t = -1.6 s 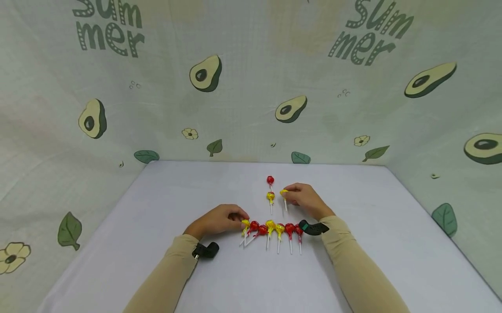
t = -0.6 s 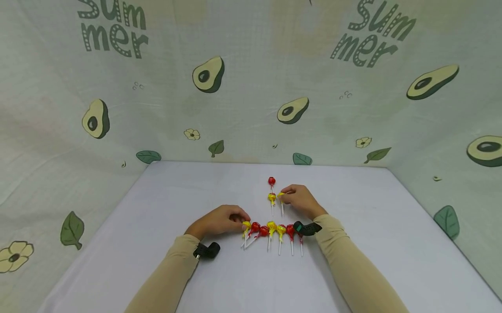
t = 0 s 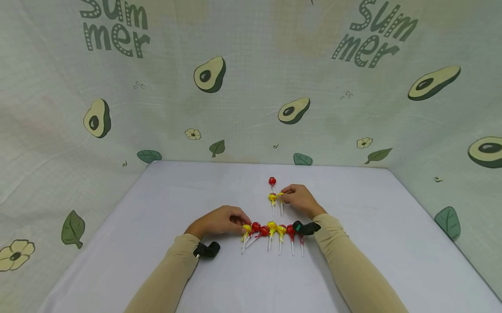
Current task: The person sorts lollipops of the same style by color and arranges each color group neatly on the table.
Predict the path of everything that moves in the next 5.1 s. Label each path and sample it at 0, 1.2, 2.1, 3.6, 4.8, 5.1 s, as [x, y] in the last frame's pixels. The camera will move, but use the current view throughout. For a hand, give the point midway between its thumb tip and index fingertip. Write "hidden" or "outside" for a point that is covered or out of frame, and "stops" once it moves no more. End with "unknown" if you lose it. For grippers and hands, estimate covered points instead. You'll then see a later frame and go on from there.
yellow lollipop: [247, 230] [247, 230] [245, 230] [244, 215] [245, 214] [244, 207]
left hand: [248, 231] [249, 232] [248, 232] [246, 214] [246, 212] [245, 206]
right hand: [282, 197] [288, 195] [297, 199] [308, 223] [307, 226] [306, 227]

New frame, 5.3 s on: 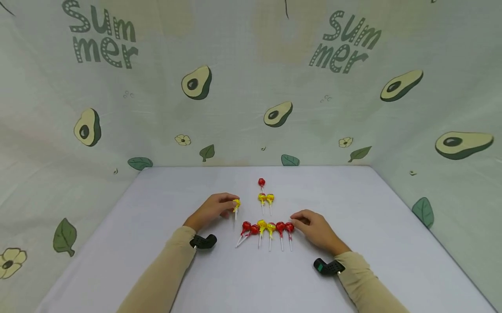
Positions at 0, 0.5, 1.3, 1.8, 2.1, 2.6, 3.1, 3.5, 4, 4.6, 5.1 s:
yellow lollipop: [236, 205] [243, 201] [247, 201] [248, 199] [249, 198] [252, 198] stops
left hand: [238, 204] [245, 201] [249, 199] [249, 197] [250, 197] [252, 197] [254, 198] stops

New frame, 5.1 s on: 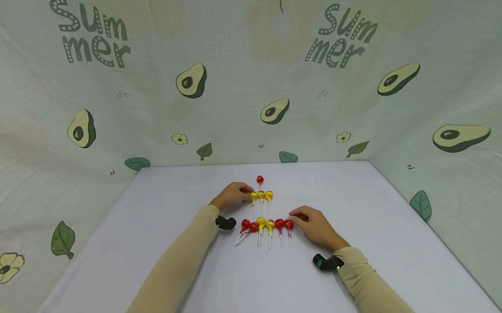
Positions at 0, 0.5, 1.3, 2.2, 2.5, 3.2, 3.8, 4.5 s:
left hand: [254, 197] [254, 197] [253, 196] [245, 205] [245, 212] [247, 223] stops

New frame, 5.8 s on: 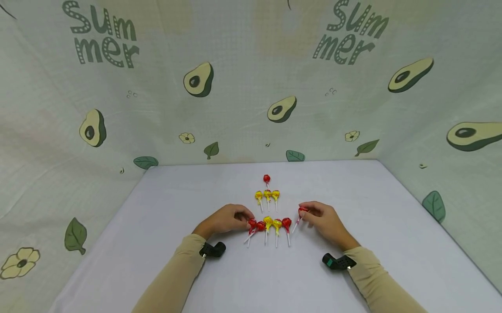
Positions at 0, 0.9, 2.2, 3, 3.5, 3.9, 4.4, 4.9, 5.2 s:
red lollipop: [302, 213] [295, 202] [289, 187] [285, 181] [280, 177] [278, 177] [275, 178] stops
right hand: [302, 212] [296, 200] [290, 184] [286, 178] [283, 174] [281, 174] [277, 176] stops

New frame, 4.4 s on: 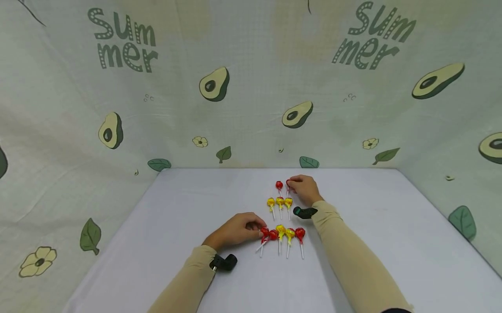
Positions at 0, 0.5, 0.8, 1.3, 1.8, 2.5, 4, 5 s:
right hand: [291, 182] [290, 184] [289, 185] [289, 184] [292, 184] [294, 183] [303, 205] [301, 223]

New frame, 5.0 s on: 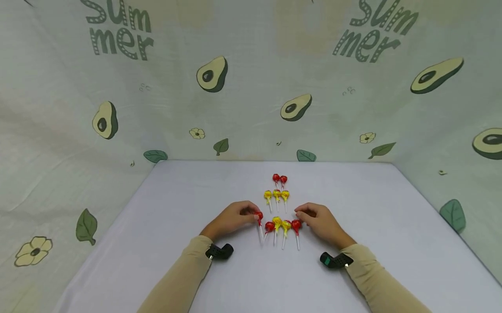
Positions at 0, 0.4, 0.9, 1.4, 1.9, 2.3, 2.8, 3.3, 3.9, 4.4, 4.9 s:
red lollipop: [259, 217] [259, 217] [259, 217] [260, 210] [259, 194] [259, 189] [261, 183] [261, 179] [261, 175] [265, 175] [267, 176]
left hand: [261, 219] [260, 218] [260, 218] [261, 210] [260, 194] [260, 187] [261, 182] [261, 178] [262, 174] [265, 174] [267, 175]
right hand: [298, 216] [295, 220] [294, 224] stops

